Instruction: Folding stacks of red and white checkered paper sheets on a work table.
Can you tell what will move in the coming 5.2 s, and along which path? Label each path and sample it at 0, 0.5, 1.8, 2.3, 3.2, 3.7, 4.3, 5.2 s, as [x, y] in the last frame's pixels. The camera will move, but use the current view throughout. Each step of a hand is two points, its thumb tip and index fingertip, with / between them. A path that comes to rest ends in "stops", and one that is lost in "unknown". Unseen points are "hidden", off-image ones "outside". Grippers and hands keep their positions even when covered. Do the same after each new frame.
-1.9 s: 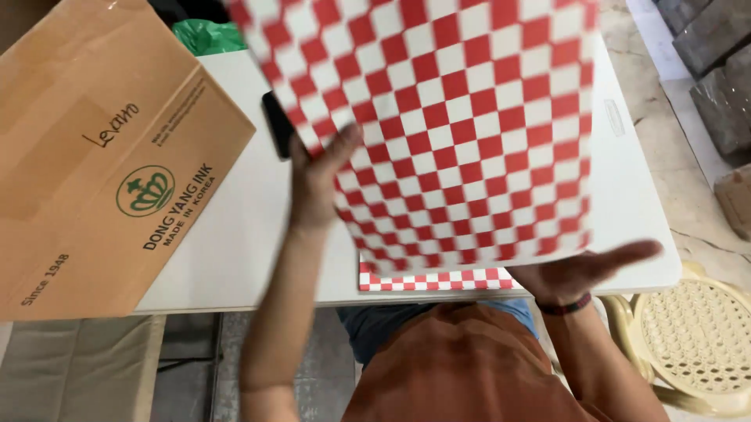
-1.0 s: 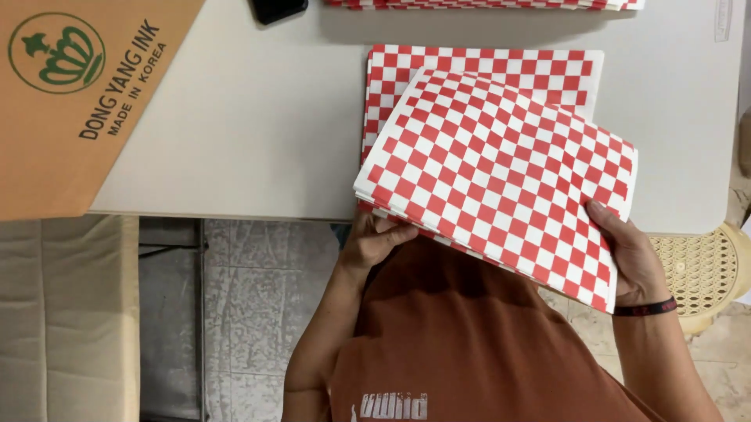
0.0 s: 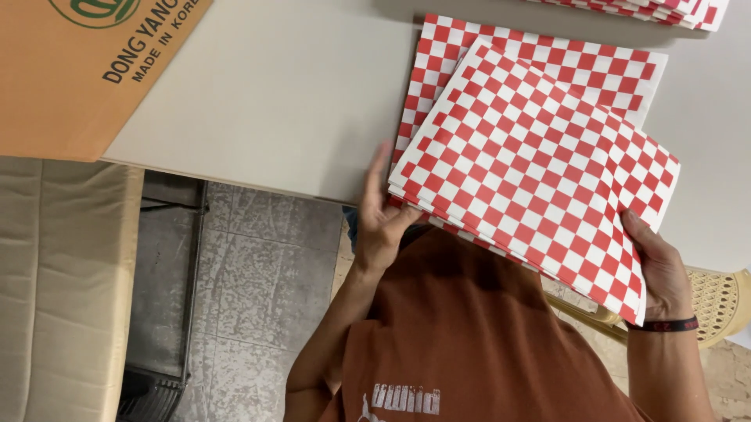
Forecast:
stack of red and white checkered paper sheets: [537, 173] [541, 177] [541, 172] [556, 178] [577, 211] [592, 235] [577, 257] [543, 234]
thin bunch of red and white checkered paper sheets: hidden hidden hidden [554, 169] [455, 120] [547, 135] [536, 161] [564, 75]
left hand: [424, 209]/[403, 170] [425, 210]/[418, 206] [415, 187]/[413, 141] [452, 202]/[436, 206] [339, 86]/[326, 53] [608, 11]/outside [577, 64]/[592, 44] [480, 23]/outside
right hand: [625, 218]/[602, 204] [628, 218]/[606, 206] [616, 217]/[613, 199] [616, 217]/[611, 201] [651, 197]/[609, 201] [641, 202]/[610, 201] [624, 215]/[610, 215] [725, 201]/[613, 192]

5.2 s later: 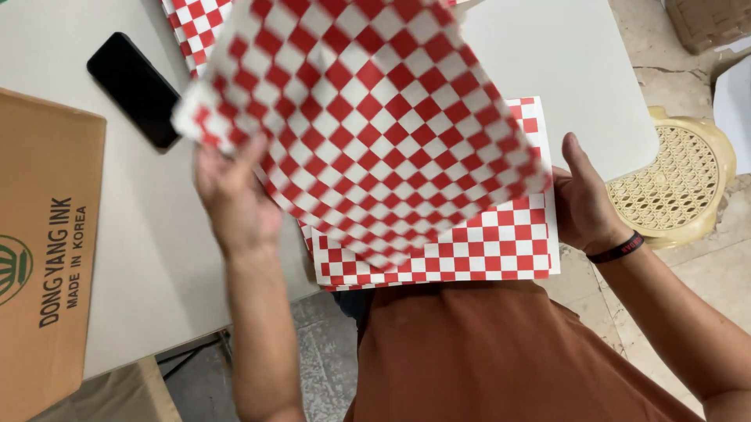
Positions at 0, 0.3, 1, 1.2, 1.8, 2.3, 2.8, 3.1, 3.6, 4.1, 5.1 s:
stack of red and white checkered paper sheets: [458, 240] [509, 146] [438, 210] [439, 208] [417, 207] [404, 178] [414, 182] [416, 205] [416, 183] [374, 186] [398, 204]
thin bunch of red and white checkered paper sheets: [370, 123] [398, 219] hidden hidden hidden hidden hidden hidden hidden hidden hidden
left hand: [269, 138]/[233, 103] [322, 259]/[298, 239] [369, 290]/[340, 266] [324, 277]/[297, 257] [293, 220]/[275, 186] [287, 254]/[286, 227] [313, 251]/[293, 226] [290, 307]/[288, 231] [307, 245]/[270, 203] [304, 215]/[303, 212] [330, 224]/[322, 191]
right hand: [568, 139]/[495, 167] [557, 163]/[502, 166] [508, 190]/[504, 179] [510, 189]/[505, 183] [506, 182]/[498, 158] [511, 172]/[512, 162] [516, 169]/[517, 132] [505, 173]/[492, 154] [509, 160]/[500, 121] [492, 173]/[487, 155] [522, 179]/[488, 162]

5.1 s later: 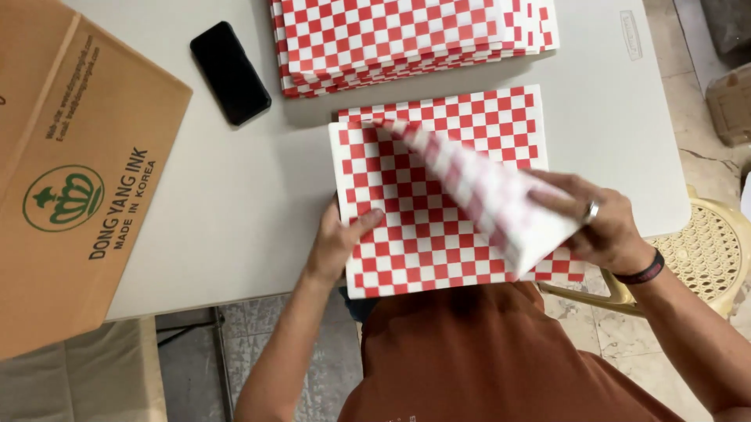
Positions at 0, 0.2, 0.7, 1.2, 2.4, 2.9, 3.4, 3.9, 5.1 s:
stack of red and white checkered paper sheets: [446, 211] [454, 211] [462, 217] [475, 220] [481, 153] [480, 183] [464, 168] [441, 198] [478, 205]
left hand: [382, 216]/[377, 187] [377, 208]/[374, 199] [367, 253]/[385, 214] [386, 234]/[388, 203] [363, 216]/[361, 188] [362, 226]/[335, 180] [371, 191]/[366, 191] [380, 189]/[374, 178] [387, 219]/[405, 188]
right hand: [565, 212]/[538, 189] [558, 201]/[537, 180] [571, 203]/[532, 172] [541, 163]/[549, 116] [614, 163]/[626, 138] [570, 191]/[583, 156] [562, 171]/[561, 147] [519, 225]/[495, 196] [548, 174]/[553, 140]

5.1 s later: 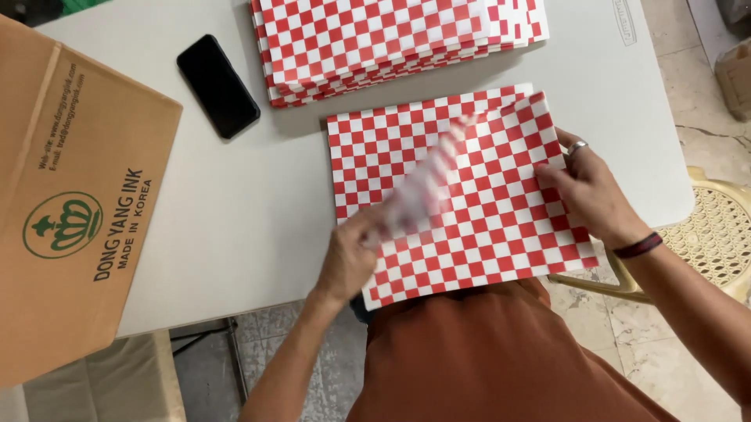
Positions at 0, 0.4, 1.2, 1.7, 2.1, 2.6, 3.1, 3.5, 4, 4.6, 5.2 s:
stack of red and white checkered paper sheets: [469, 205] [455, 205] [464, 185] [466, 184] [464, 193] [455, 196] [450, 209] [460, 216] [444, 229] [466, 230] [460, 230]
left hand: [378, 226]/[394, 192] [377, 216]/[369, 194] [240, 80]/[198, 48] [294, 158]/[277, 124] [349, 196]/[300, 158] [339, 203]/[327, 173] [370, 206]/[370, 203] [381, 217]/[385, 204] [369, 213]/[365, 212] [370, 241]/[392, 212] [366, 234]/[389, 210]
right hand: [539, 169]/[544, 133] [536, 180]/[533, 146] [533, 153]/[541, 132] [538, 146]/[545, 127] [559, 161]/[565, 143] [554, 162]/[563, 155] [524, 181]/[530, 175] [521, 179]/[532, 166] [524, 202]/[502, 186] [536, 183]/[508, 148] [534, 179]/[513, 146]

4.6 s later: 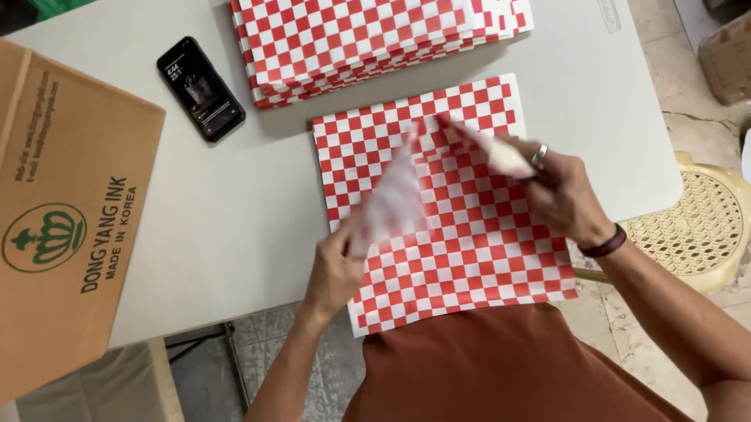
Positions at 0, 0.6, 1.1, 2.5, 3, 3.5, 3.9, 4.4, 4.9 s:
stack of red and white checkered paper sheets: [455, 229] [449, 229] [459, 220] [445, 174] [438, 179] [451, 169] [451, 184] [448, 189] [426, 211]
left hand: [359, 243]/[380, 214] [355, 237]/[377, 211] [350, 245]/[383, 210] [336, 228]/[324, 201] [346, 231]/[326, 198] [349, 216]/[347, 202] [377, 208]/[367, 208] [377, 218]/[369, 209] [359, 208]/[361, 200]
right hand: [523, 179]/[494, 144] [521, 175]/[499, 143] [506, 151]/[502, 128] [545, 175]/[555, 149] [520, 188]/[530, 145] [546, 170]/[541, 169] [508, 173]/[513, 171] [508, 168]/[510, 170] [518, 246]/[487, 209]

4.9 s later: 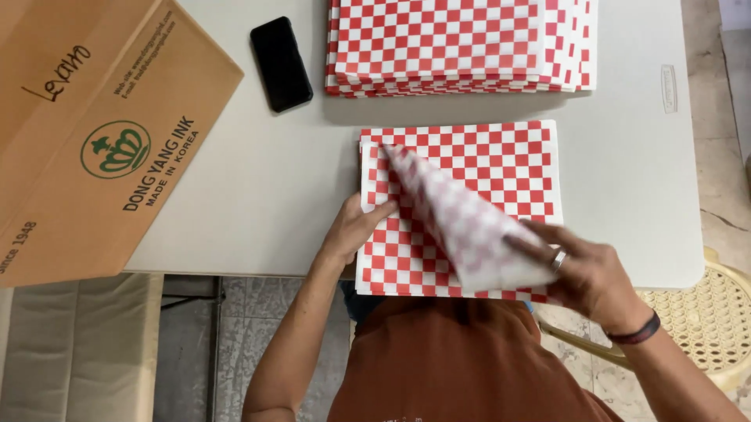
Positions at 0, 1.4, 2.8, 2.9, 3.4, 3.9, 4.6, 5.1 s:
stack of red and white checkered paper sheets: [458, 223] [458, 242] [459, 240] [469, 237] [458, 219] [496, 198] [475, 187] [479, 177]
left hand: [397, 203]/[398, 198] [388, 206]/[389, 202] [380, 203]/[381, 197] [381, 215]/[380, 196] [389, 208]/[385, 194] [367, 227]/[348, 178] [371, 212]/[365, 176] [384, 206]/[376, 179]
right hand: [535, 279]/[517, 235] [538, 240]/[507, 215] [542, 198]/[535, 181] [537, 191]/[538, 180] [536, 194]/[541, 185] [575, 219]/[581, 206] [544, 207]/[552, 191] [550, 201]/[561, 190]

